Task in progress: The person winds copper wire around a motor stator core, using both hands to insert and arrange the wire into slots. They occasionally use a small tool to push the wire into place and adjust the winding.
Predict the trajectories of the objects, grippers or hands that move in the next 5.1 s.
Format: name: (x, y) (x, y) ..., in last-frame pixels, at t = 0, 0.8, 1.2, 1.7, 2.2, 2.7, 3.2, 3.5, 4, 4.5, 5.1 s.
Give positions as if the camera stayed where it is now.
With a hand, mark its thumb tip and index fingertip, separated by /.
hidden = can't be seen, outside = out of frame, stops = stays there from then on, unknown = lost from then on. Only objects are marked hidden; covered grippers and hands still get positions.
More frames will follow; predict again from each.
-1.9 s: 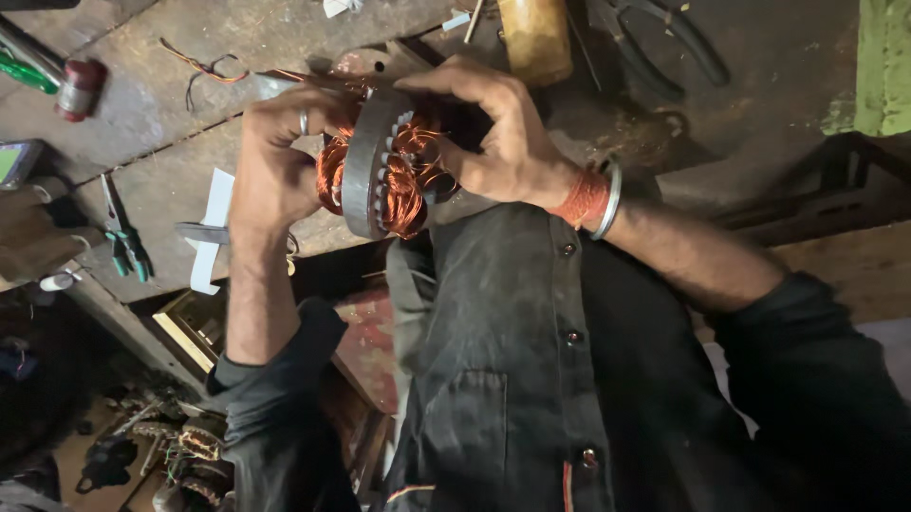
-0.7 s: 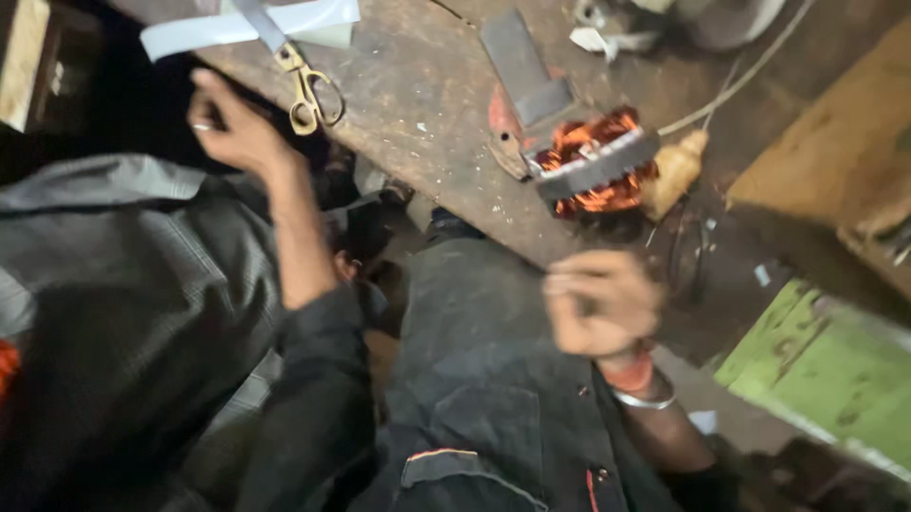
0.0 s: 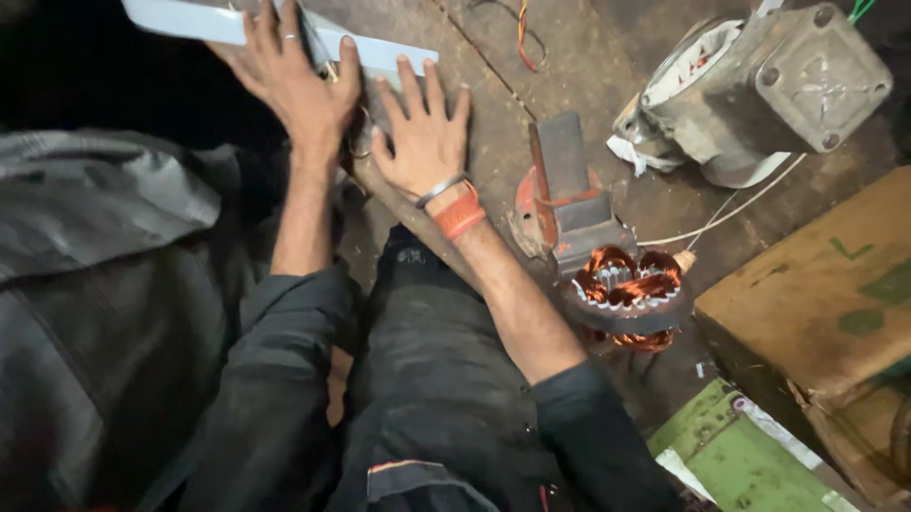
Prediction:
brass-handled scissors: (327, 71) (442, 151) (439, 160) (441, 161) (462, 267) (473, 312) (475, 297) (476, 299) (473, 303) (467, 306) (476, 218)
long white insulation paper strip: (278, 34) (385, 115) (386, 115) (373, 100) (446, 156) (455, 183) (472, 205) (466, 206) (447, 194) stops
short pale green paper strip: (382, 77) (447, 139) (482, 172) (466, 169) stops
small white paper piece: hidden hidden hidden hidden hidden hidden hidden hidden (459, 243) (437, 227) (438, 204)
left hand: (354, 48)/outside (455, 139)/(424, 100) (422, 107)/(391, 82) (242, 52)/(217, 48) (412, 174)/(401, 154) (419, 236)/(419, 212) (458, 253)/(457, 226) (458, 251)/(456, 228) (455, 252)/(455, 229) (439, 235)/(427, 182) (444, 201)/(448, 178)
right hand: (380, 138)/(388, 83) (457, 230)/(481, 170) (467, 228)/(481, 183) (427, 209)/(435, 186) (450, 294)/(456, 296) (464, 350)/(477, 339) (453, 330)/(471, 324) (452, 331)/(469, 326) (450, 333)/(470, 331) (445, 329)/(467, 329) (459, 237)/(491, 219)

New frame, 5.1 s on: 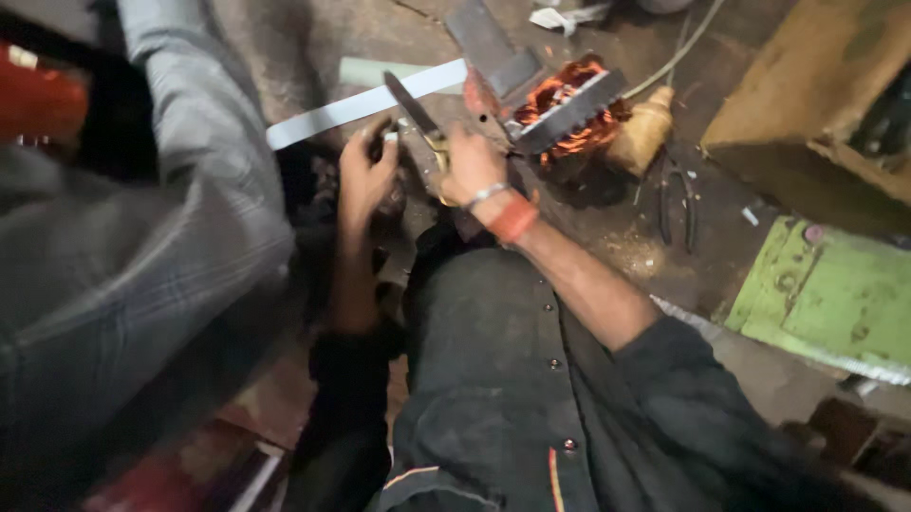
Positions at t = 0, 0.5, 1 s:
brass-handled scissors: (433, 139) (458, 161) (458, 161)
small white paper piece: (391, 137) (502, 228) (548, 301)
left hand: (395, 132)/(389, 108) (490, 232)/(490, 220) (540, 305)/(545, 295)
right hand: (434, 171)/(456, 143) (513, 243)/(502, 219) (567, 302)/(564, 293)

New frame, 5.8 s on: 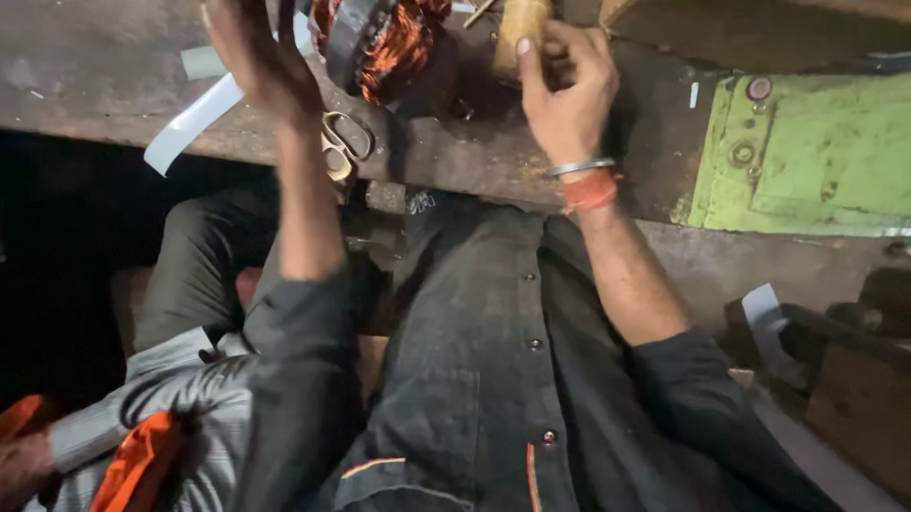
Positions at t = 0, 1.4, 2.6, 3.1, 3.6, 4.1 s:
turned wooden mallet: (521, 36) outside stops
left hand: (234, 22)/outside (383, 125)/(387, 89) (392, 97)/(383, 90) (394, 101)/(385, 73) (405, 95)/(396, 78) (410, 86)/(396, 85)
right hand: (517, 45)/(537, 26) (423, 90)/(405, 65) (447, 56)/(431, 48) (451, 56)/(441, 42) (435, 60)/(424, 46) (450, 60)/(431, 44)

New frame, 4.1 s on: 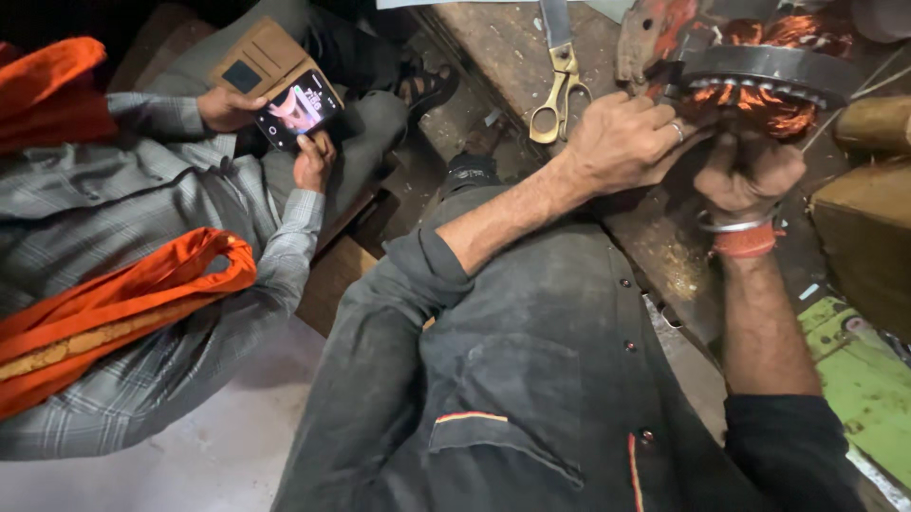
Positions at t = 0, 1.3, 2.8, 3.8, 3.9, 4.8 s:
left hand: (691, 140)/(682, 130) (776, 14)/(763, 2) (723, 61)/(728, 65) (834, 11)/(825, 24) (857, 10)/(843, 24) outside
right hand: (724, 143)/(726, 120) (832, 66)/(846, 52) (788, 181)/(777, 173) (804, 197)/(775, 190) (787, 197)/(760, 190) outside

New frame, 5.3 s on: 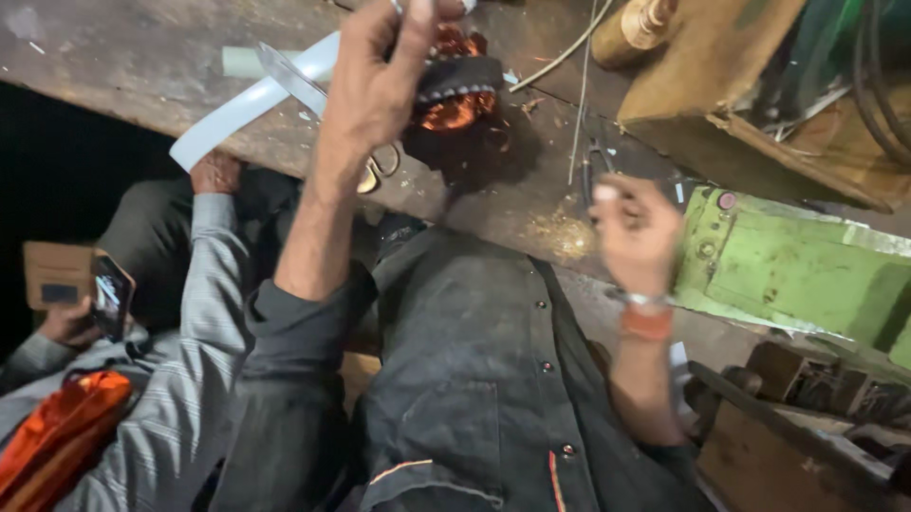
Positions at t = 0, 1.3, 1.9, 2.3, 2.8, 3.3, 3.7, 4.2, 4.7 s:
motor stator with copper windings: (455, 78) (456, 85) (457, 92) (453, 77) (459, 87) (480, 89) (485, 85) (479, 81) (474, 72)
small steel wrench: hidden hidden hidden hidden (585, 193) (463, 195) (461, 205) (436, 220) (459, 235)
left hand: outside/(446, 9) (400, 3)/(395, 47) (436, 45)/(439, 15) (431, 12)/(448, 42) (423, 12)/(416, 69) (430, 35)/(433, 82) (455, 46)/(454, 72) (460, 44)/(459, 45) (475, 61)/(464, 49)
right hand: (615, 194)/(614, 187) (647, 223)/(659, 188) (664, 209)/(665, 204) (616, 230)/(608, 210) (606, 184)/(621, 178) (475, 208)/(474, 199) (459, 231)/(459, 216) (448, 232)/(440, 216) (480, 192)/(472, 198)

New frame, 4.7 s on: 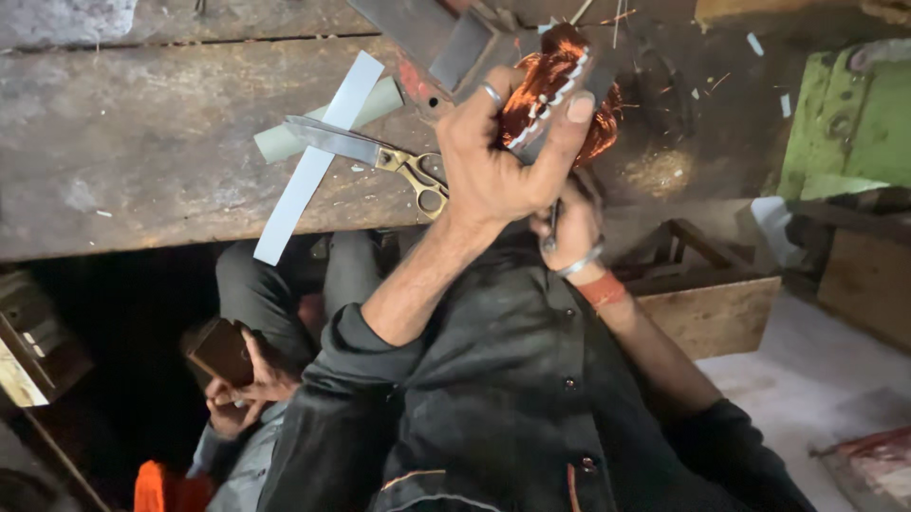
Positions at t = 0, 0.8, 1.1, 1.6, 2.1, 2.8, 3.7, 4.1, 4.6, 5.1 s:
motor stator with copper windings: (561, 97) (564, 103) (559, 101) (707, 262) (661, 172) (640, 164) stops
small steel wrench: (552, 225) (723, 138) (789, 99) stops
left hand: (576, 103)/(548, 82) (548, 91)/(541, 120) (529, 87)/(525, 120) (764, 332)/(721, 304) (657, 237)/(657, 209) (705, 230)/(712, 185) (701, 186)/(719, 186) (719, 194)/(711, 187) (715, 194)/(707, 191) (716, 193)/(700, 189)
right hand: (559, 172)/(552, 180) (699, 124)/(716, 118) (648, 108)/(646, 124) (613, 140)/(611, 129) (734, 113)/(732, 103) (714, 207)/(710, 199) (711, 196)/(695, 200) (740, 172)/(739, 176) (735, 186)/(726, 191) (742, 185)/(737, 185)

